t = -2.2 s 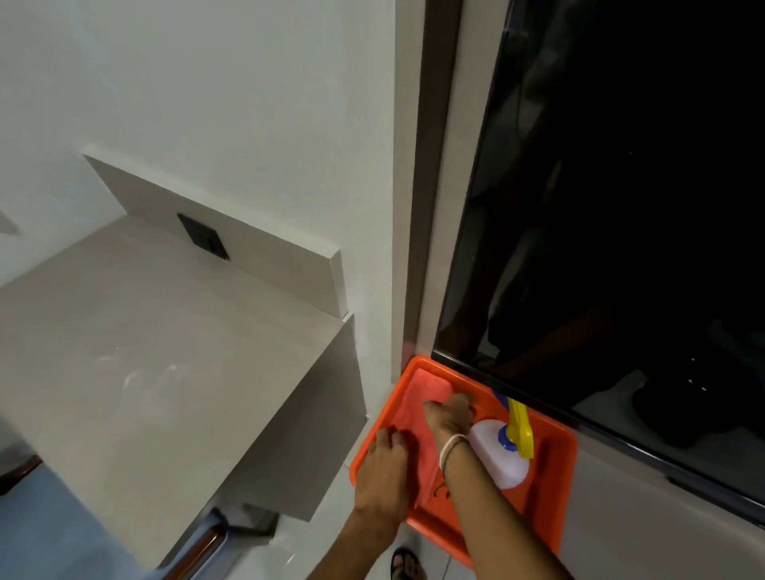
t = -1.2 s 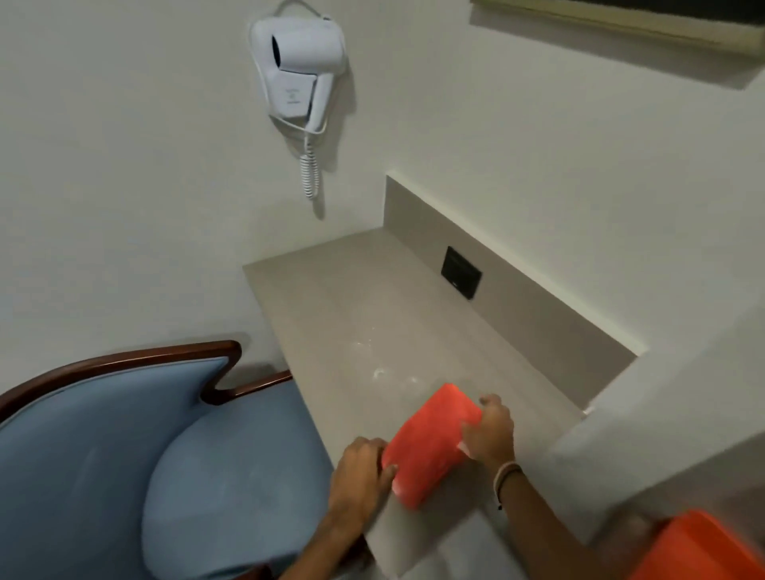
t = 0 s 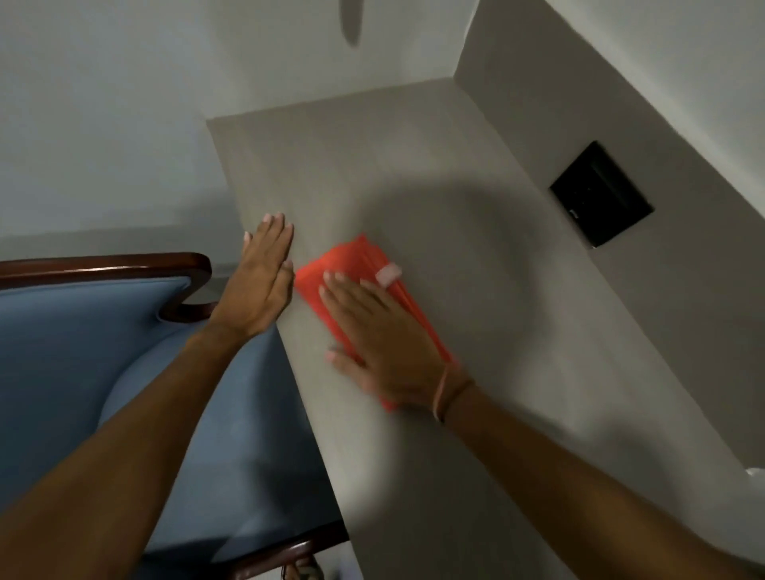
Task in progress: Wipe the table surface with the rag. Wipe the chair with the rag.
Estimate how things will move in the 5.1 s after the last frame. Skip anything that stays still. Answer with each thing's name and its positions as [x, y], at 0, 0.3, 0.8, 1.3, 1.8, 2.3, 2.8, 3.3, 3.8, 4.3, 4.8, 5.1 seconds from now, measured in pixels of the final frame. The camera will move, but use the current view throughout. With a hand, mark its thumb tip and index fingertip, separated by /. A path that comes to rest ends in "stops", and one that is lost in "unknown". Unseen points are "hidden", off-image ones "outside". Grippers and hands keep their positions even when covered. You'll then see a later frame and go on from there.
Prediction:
red-orange folded rag: [368, 313] [495, 475] [382, 255] [548, 533] [377, 386] [264, 293] [282, 425] [232, 354] [194, 388] [160, 395] [230, 464] [207, 479]
left hand: [289, 261]/[284, 226] [291, 263]/[280, 222] [285, 257]/[274, 218] [283, 258]/[270, 220] [283, 255]/[273, 219] [102, 435]/[81, 409] [143, 436]/[136, 408] [144, 437]/[135, 406] [179, 369]/[169, 352] [169, 378]/[156, 355] [250, 485]/[258, 445] [208, 492]/[233, 473]
right hand: [333, 344]/[334, 286] [445, 505]/[472, 441] [346, 253]/[360, 220] [509, 530]/[532, 479] [319, 375]/[373, 335] [261, 309]/[247, 255] [255, 453]/[277, 416] [207, 359]/[221, 332] [247, 336]/[255, 313] [244, 343]/[253, 316] stops

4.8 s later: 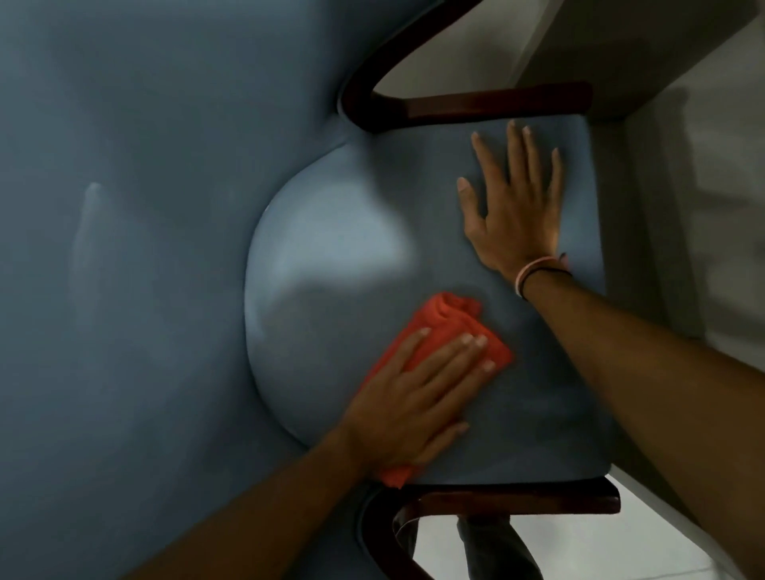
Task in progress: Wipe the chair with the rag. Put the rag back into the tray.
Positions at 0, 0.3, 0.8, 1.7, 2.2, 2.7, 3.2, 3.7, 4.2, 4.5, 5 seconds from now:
red-orange folded rag: [430, 373] [397, 385] [287, 264] [289, 477] [124, 559] [86, 161] [143, 457] [94, 300] [9, 564] outside hidden
left hand: [463, 414]/[479, 358] [399, 404]/[438, 389] [288, 267]/[293, 209] unknown
right hand: [468, 182]/[488, 135] [470, 182]/[490, 134] [469, 180]/[489, 136] [314, 348]/[250, 381] [45, 488]/[119, 393] [95, 86]/[191, 87] [95, 353]/[185, 322] [63, 216]/[151, 183] outside unknown

